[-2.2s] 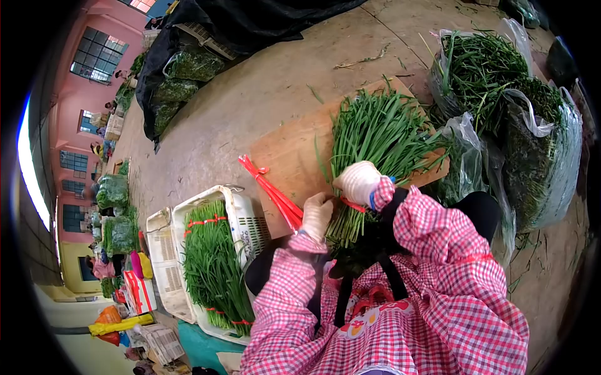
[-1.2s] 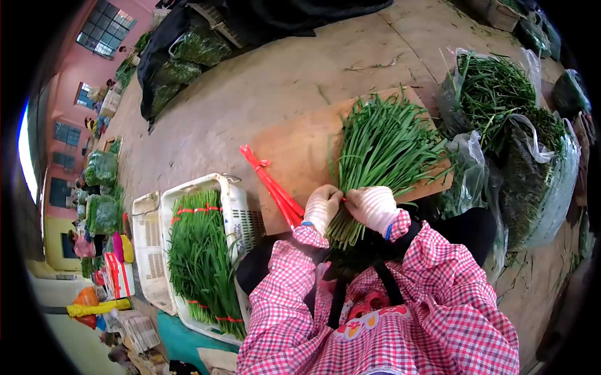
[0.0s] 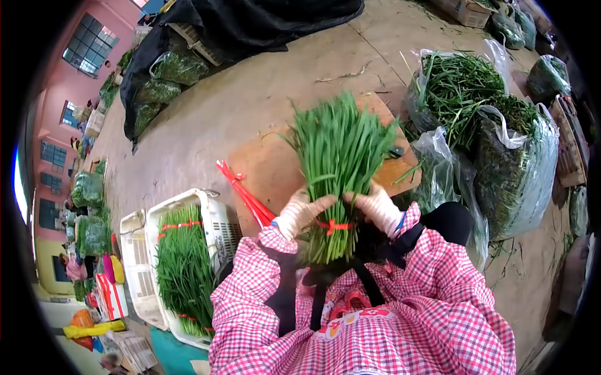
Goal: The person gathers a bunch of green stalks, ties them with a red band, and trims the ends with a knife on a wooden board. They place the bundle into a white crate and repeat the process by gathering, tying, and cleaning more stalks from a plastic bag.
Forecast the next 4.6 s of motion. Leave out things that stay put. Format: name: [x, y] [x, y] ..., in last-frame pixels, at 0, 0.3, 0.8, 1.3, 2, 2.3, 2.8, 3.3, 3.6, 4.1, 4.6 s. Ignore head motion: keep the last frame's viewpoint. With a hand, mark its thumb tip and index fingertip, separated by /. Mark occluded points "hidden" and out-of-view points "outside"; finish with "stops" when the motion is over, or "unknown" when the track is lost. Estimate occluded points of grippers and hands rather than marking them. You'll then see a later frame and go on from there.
bunch of green stalks tied with a red band: [338, 173] [302, 102] [301, 107] [275, 155] [293, 172] [288, 173] [284, 181] [286, 182] [283, 182] [283, 181] [279, 185]
cleaver with a black handle: [393, 151] [393, 151] [393, 151] [393, 151] [368, 129] [381, 136] [367, 190] [366, 194] [361, 196] [357, 193] [360, 184]
left hand: [332, 198]/[331, 182] [310, 178]/[302, 156] [314, 181]/[312, 159] [291, 190]/[303, 189] [336, 204]/[345, 164] [337, 193]/[337, 153] [336, 203]/[336, 168] [334, 191]/[335, 172] [333, 196]/[334, 168] [335, 193]/[333, 171] [343, 197]/[341, 161]
right hand: [345, 195]/[348, 180] [331, 164]/[327, 130] [336, 165]/[333, 142] [317, 159]/[307, 125] [387, 151]/[380, 134] [380, 166]/[383, 153] [367, 227]/[374, 203] [366, 230]/[373, 208] [365, 234]/[369, 212] [356, 226]/[363, 205] [370, 206]/[370, 189]

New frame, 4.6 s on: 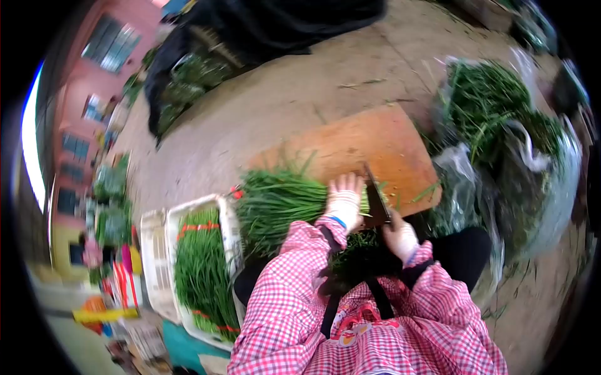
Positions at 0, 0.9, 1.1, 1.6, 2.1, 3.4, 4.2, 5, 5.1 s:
bunch of green stalks tied with a red band: [296, 199] [282, 208] [290, 178] [353, 172] [339, 170] [283, 210] [329, 218] [333, 225] [330, 224]
cleaver with a black handle: [377, 202] [402, 176] stops
left hand: [360, 214]/[359, 178] [323, 223]/[330, 211] [346, 235]/[339, 220] [356, 235]/[363, 224] [329, 219]/[336, 208] [308, 248]/[315, 233] [306, 246]/[327, 234] [311, 245]/[328, 236] [306, 242]/[326, 235]
right hand: [386, 224]/[387, 207] [315, 214]/[316, 183] [345, 228]/[340, 188] [371, 237]/[368, 225] [353, 229]/[347, 209] [313, 291]/[303, 263] [350, 298]/[341, 292] [354, 242]/[341, 227] [359, 228]/[351, 215]

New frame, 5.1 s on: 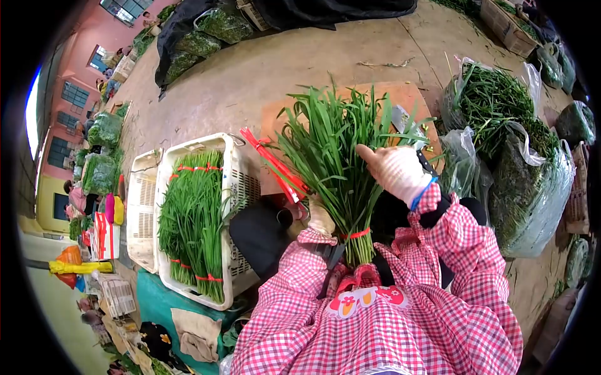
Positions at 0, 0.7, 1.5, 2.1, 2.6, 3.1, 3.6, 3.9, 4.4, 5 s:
bunch of green stalks tied with a red band: [342, 169] [315, 171] [316, 155] [336, 163] [337, 163] [336, 165] [337, 164] [337, 165] stops
left hand: [315, 184]/[336, 179] [300, 169]/[315, 159] [292, 177]/[313, 165] [313, 181]/[330, 175] [311, 182]/[332, 174] [313, 184]/[331, 179] [314, 185]/[339, 176] [314, 191]/[335, 184] stops
right hand: [377, 165]/[370, 152] [413, 240]/[419, 237] [348, 192]/[340, 180] [364, 168]/[356, 158] [364, 174]/[358, 166] [362, 170]/[355, 167] [342, 179]/[350, 166] [344, 184]/[350, 172] [354, 162]/[351, 164] [342, 187]/[348, 181]

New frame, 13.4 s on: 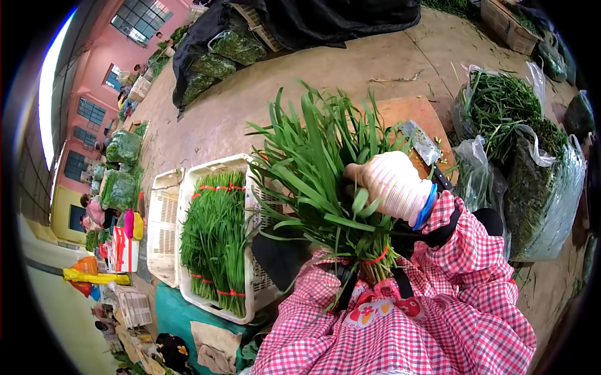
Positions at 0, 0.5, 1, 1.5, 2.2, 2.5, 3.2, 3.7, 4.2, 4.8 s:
bunch of green stalks tied with a red band: hidden hidden hidden [347, 168] [384, 166] [385, 134] [163, 243] [219, 253] [223, 249] [221, 244]
right hand: [353, 187]/[354, 175] [384, 163]/[382, 168] [459, 143]/[451, 144] [380, 244]/[390, 193] [402, 245]/[400, 211] [399, 196]/[391, 188] [178, 270]/[174, 262] [207, 285]/[210, 285] [222, 274]/[221, 274] [278, 237]/[280, 237]

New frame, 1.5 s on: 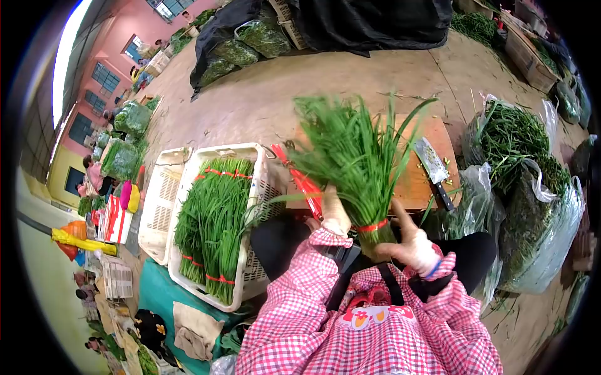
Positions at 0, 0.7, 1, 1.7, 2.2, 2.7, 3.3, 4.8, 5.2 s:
bunch of green stalks tied with a red band: [359, 173] [393, 177] [400, 147] [162, 218] [215, 237] [220, 234] [219, 228] stops
left hand: [333, 176]/[349, 172] [355, 199]/[374, 194] [350, 197]/[352, 181] [159, 223]/[154, 215] [194, 241]/[192, 235] [202, 232]/[191, 231] [181, 219]/[172, 218] [357, 177]/[363, 169] [344, 174]/[346, 186]
right hand: [381, 250]/[397, 202] [403, 254]/[404, 222] [405, 207]/[398, 199] [172, 248]/[169, 239] [200, 267]/[203, 268] [218, 258]/[216, 258] [282, 229]/[282, 230] [414, 240]/[412, 243] [450, 194]/[452, 189]

